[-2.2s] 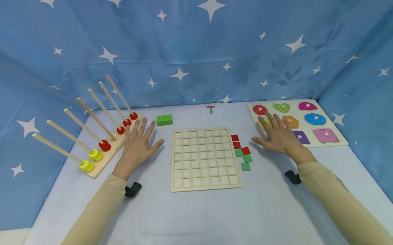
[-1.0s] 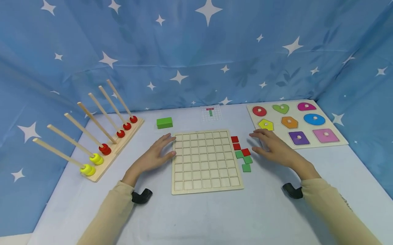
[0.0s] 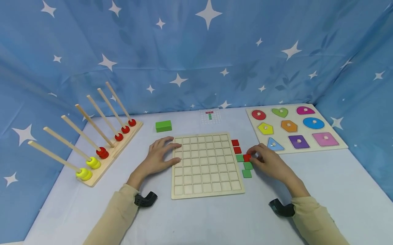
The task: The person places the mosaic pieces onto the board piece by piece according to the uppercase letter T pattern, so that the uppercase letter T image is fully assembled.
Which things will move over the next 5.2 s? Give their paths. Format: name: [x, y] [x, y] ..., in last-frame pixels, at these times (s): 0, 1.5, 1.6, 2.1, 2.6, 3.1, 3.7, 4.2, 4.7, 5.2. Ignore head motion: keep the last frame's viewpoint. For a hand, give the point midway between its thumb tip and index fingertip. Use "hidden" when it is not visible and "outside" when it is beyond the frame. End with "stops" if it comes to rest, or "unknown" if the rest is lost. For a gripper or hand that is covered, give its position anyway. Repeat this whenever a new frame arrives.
red square mosaic tile: [247, 157] [230, 142] [229, 142] [221, 140] [214, 139] [204, 141] [194, 147] [194, 148] [195, 144] [195, 144]
right hand: [252, 158] [236, 141] [235, 141] [226, 139] [218, 138] [209, 138] [198, 144] [197, 145] [210, 141] [229, 139]

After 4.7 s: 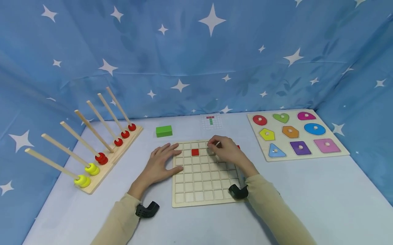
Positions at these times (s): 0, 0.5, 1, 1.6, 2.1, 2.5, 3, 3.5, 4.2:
red square mosaic tile: [239, 147] [238, 148] [238, 148] [237, 148] [236, 141] [232, 141] [231, 140] [230, 140] [220, 140]
right hand: [211, 147] [231, 145] [240, 147] [241, 146] [241, 139] [237, 138] [236, 138] [235, 139] [226, 138]

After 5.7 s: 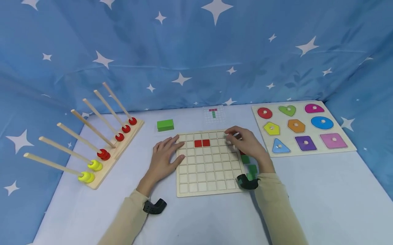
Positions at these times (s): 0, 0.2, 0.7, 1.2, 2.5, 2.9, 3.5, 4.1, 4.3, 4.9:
red square mosaic tile: [242, 152] [242, 152] [243, 150] [241, 142] [225, 138] [221, 140] [214, 143] stops
right hand: [228, 137] [236, 142] [244, 151] [246, 139] [231, 135] [226, 137] [220, 141] [219, 139] [220, 139] [224, 139]

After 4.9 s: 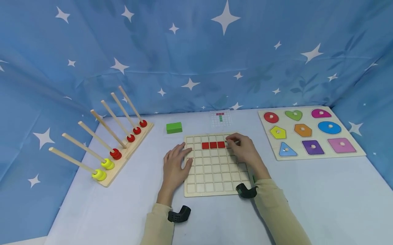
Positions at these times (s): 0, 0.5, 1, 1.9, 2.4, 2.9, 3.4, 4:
green square mosaic tile: hidden [258, 180] [258, 180] [260, 182] [256, 179] [248, 172] [238, 164] [226, 158]
right hand: [231, 140] [244, 149] [256, 171] [262, 185] [259, 179] [252, 171] [243, 163] [231, 156]

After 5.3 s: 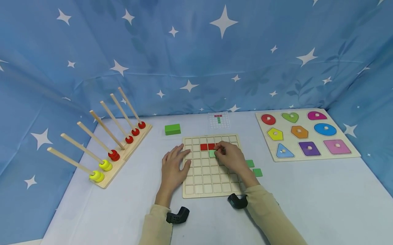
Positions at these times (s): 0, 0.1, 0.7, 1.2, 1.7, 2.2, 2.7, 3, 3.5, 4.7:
green square mosaic tile: [257, 173] [257, 173] [257, 173] [257, 173] [257, 173] [257, 173] [257, 173] [259, 173] [258, 170] [236, 161]
right hand: [218, 152] [218, 152] [225, 150] [235, 153] [248, 157] [257, 166] [261, 173] [263, 173] [264, 169] [242, 158]

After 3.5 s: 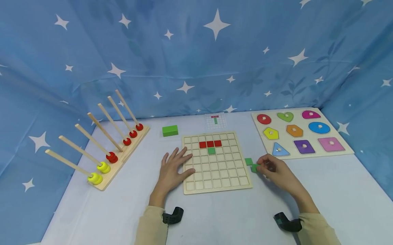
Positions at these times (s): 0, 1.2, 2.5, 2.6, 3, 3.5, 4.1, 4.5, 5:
green square mosaic tile: [254, 168] [233, 160] [213, 156] stops
right hand: [260, 168] [238, 157] [217, 154] [217, 154] [216, 155] [216, 156] [229, 155] [236, 155] [246, 158]

